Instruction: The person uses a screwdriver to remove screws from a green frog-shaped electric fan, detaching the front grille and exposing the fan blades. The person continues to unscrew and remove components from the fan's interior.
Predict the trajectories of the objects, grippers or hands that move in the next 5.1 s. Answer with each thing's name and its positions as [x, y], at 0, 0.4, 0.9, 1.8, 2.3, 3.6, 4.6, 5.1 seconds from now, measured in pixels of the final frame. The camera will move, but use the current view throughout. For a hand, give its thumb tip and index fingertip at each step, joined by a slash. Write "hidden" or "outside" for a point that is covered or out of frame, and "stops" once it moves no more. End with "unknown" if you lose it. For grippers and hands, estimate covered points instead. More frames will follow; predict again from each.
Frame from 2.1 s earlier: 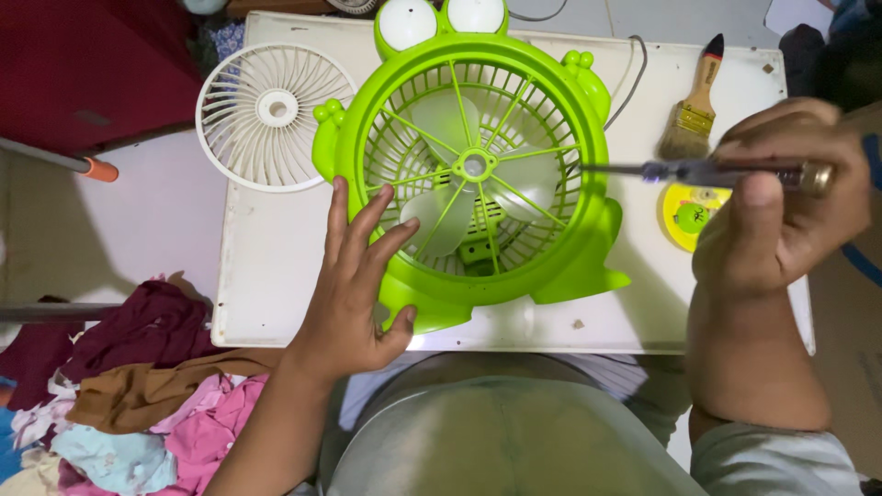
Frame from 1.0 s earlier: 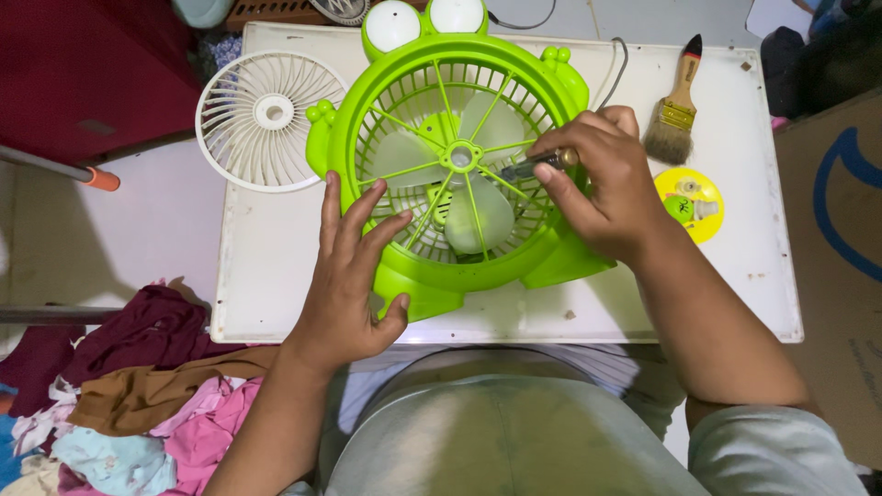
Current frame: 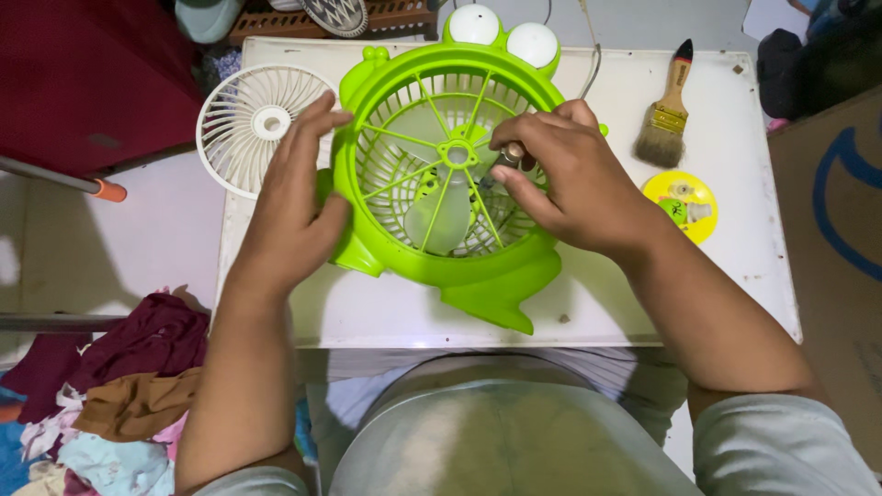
left hand: [337, 197]/[349, 114] [490, 183]/[498, 89] [491, 183]/[493, 133] [491, 182]/[491, 127] [492, 179]/[481, 91] [501, 177]/[495, 86] [506, 174]/[504, 92] [496, 177]/[507, 94]
right hand: [499, 178]/[501, 150] [477, 180]/[495, 151] [488, 173]/[495, 142] [511, 172]/[492, 137] [498, 174]/[480, 146] [498, 180]/[489, 143] [487, 180]/[505, 146] [493, 171]/[492, 143]

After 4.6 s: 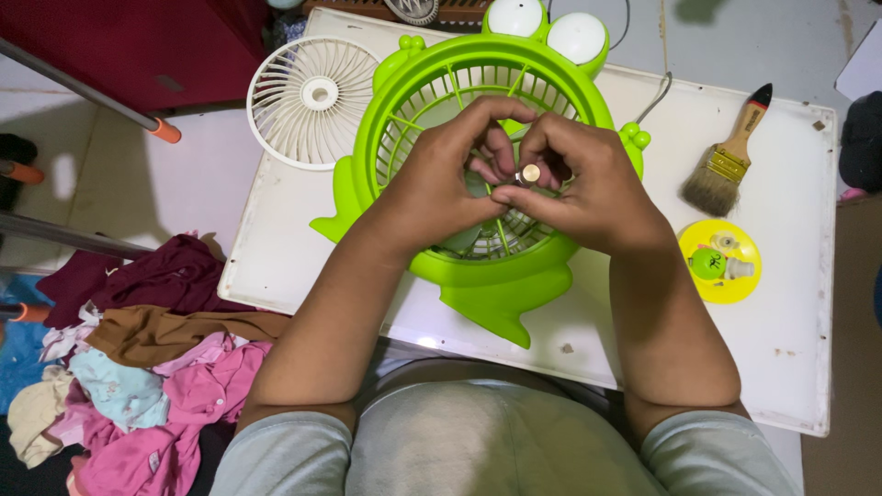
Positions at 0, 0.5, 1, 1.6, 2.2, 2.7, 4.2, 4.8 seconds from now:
screwdriver with brass cap: [525, 176] [513, 170] [509, 164] [516, 164] [511, 165] [508, 166] [519, 171] [517, 170]
right hand: [500, 197]/[525, 167] [507, 190]/[512, 161] [512, 187]/[502, 157] [509, 188]/[510, 161] [512, 187]/[501, 161] [518, 191]/[503, 161] [503, 195]/[519, 164] [506, 191]/[516, 163]

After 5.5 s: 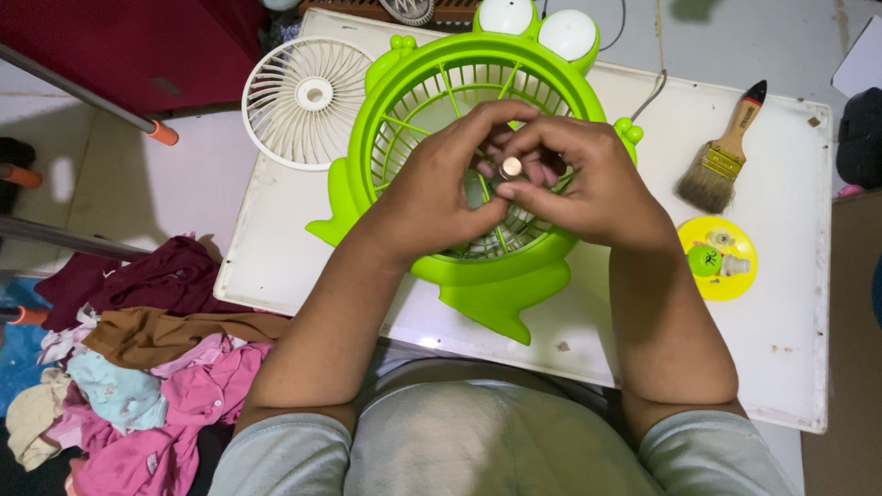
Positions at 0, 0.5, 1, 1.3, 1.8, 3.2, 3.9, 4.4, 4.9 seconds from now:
screwdriver with brass cap: [509, 169] [512, 162] [517, 170] [505, 165] [519, 168] [512, 175] [522, 172] [521, 152] [680, 130]
left hand: [507, 194]/[531, 112] [509, 191]/[532, 110] [511, 191]/[528, 109] [508, 193]/[528, 116] [514, 190]/[528, 112] [510, 194]/[528, 112] [512, 194]/[527, 111] [482, 188]/[489, 108] [397, 244]/[394, 152]
right hand: [506, 189]/[509, 159] [516, 183]/[498, 154] [506, 196]/[505, 155] [513, 184]/[500, 160] [511, 190]/[500, 152] [503, 197]/[505, 164] [503, 197]/[506, 166] [515, 164]/[517, 151] [705, 126]/[710, 108]

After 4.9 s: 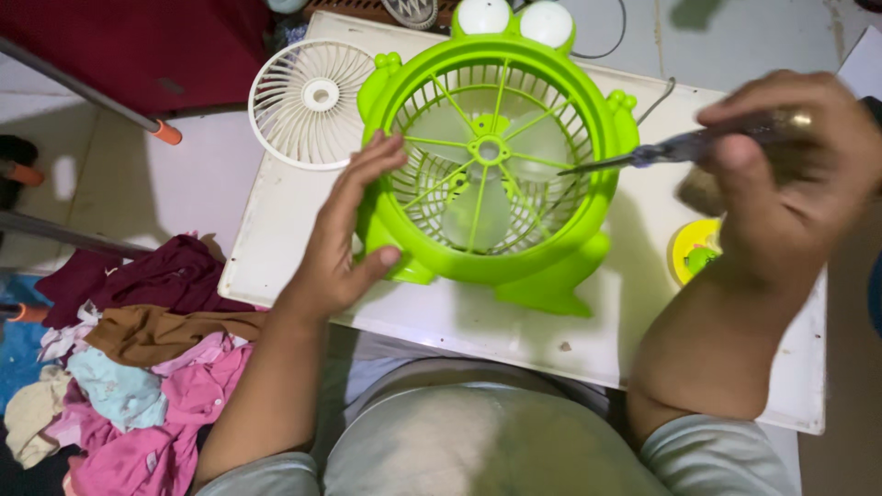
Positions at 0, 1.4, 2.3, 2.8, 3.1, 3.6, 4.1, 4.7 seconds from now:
screwdriver with brass cap: [689, 146] [547, 178] [558, 169] [656, 178] [521, 199] [527, 169] [508, 177] [515, 177]
left hand: [405, 250]/[403, 158] [514, 164]/[542, 84] [512, 162]/[543, 123] [500, 157]/[541, 126] [495, 144]/[541, 121] [492, 196]/[534, 120] [507, 193]/[529, 121] [504, 199]/[515, 152]
right hand: [715, 144]/[719, 125] [553, 180]/[561, 163] [563, 169]/[567, 154] [642, 165]/[651, 155] [519, 212]/[529, 189] [512, 186]/[529, 155] [502, 192]/[499, 162] [503, 191]/[507, 169]

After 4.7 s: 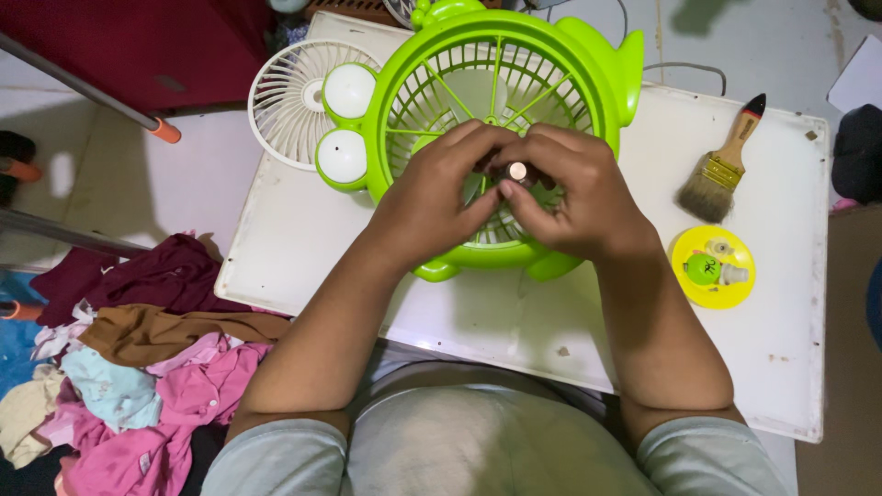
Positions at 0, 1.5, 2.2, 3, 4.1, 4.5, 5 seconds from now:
screwdriver with brass cap: [514, 174] [507, 184] [507, 187] stops
left hand: [503, 196]/[514, 149] [497, 203]/[504, 154] [495, 205]/[505, 163] [496, 204]/[505, 159] [497, 205]/[504, 162] stops
right hand: [503, 188]/[506, 165] [494, 201]/[506, 173] [488, 199]/[513, 178] [497, 205]/[510, 174] [494, 209]/[513, 182] [489, 205]/[518, 181] [481, 202]/[517, 182]

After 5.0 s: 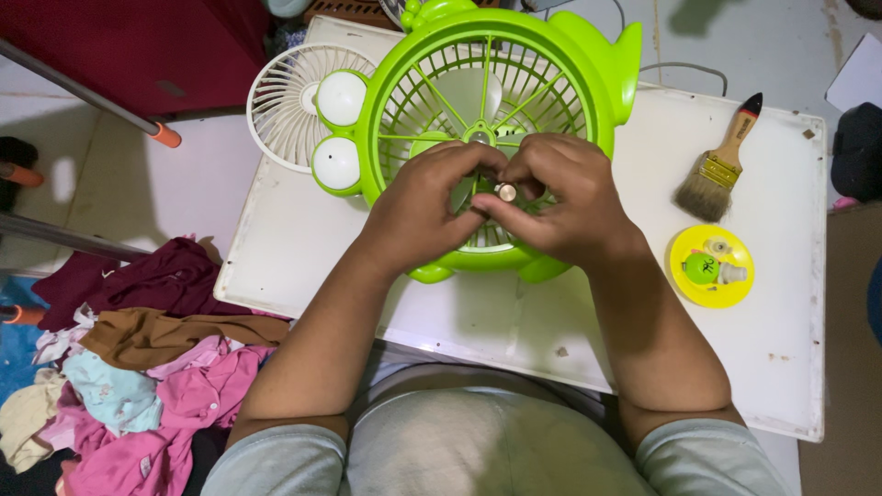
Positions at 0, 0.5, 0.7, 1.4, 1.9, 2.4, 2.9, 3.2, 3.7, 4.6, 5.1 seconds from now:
green frog-shaped fan: [480, 139] [480, 139] [479, 139] [480, 139] [480, 139] [479, 141] [479, 140] [493, 135] [474, 138] [492, 136] [501, 148]
screwdriver with brass cap: [504, 193] [502, 188] [508, 191] [509, 196] [499, 189] [500, 192] [498, 193] [511, 181] [545, 179] [501, 193] [520, 213]
left hand: [491, 209]/[501, 169] [494, 207]/[500, 169] [493, 209]/[502, 171] [492, 207]/[500, 168] [489, 206]/[499, 168] [488, 212]/[497, 172] [488, 207]/[498, 167] [452, 188]/[467, 150] [475, 264]/[472, 183] [422, 251]/[388, 159] [418, 276]/[428, 221]
right hand: [478, 203]/[514, 183] [488, 197]/[507, 180] [481, 200]/[525, 180] [491, 210]/[507, 181] [487, 201]/[500, 179] [487, 207]/[501, 184] [481, 207]/[502, 183] [488, 194]/[528, 173] [559, 176]/[576, 159] [502, 201]/[513, 182] [524, 218]/[537, 205]

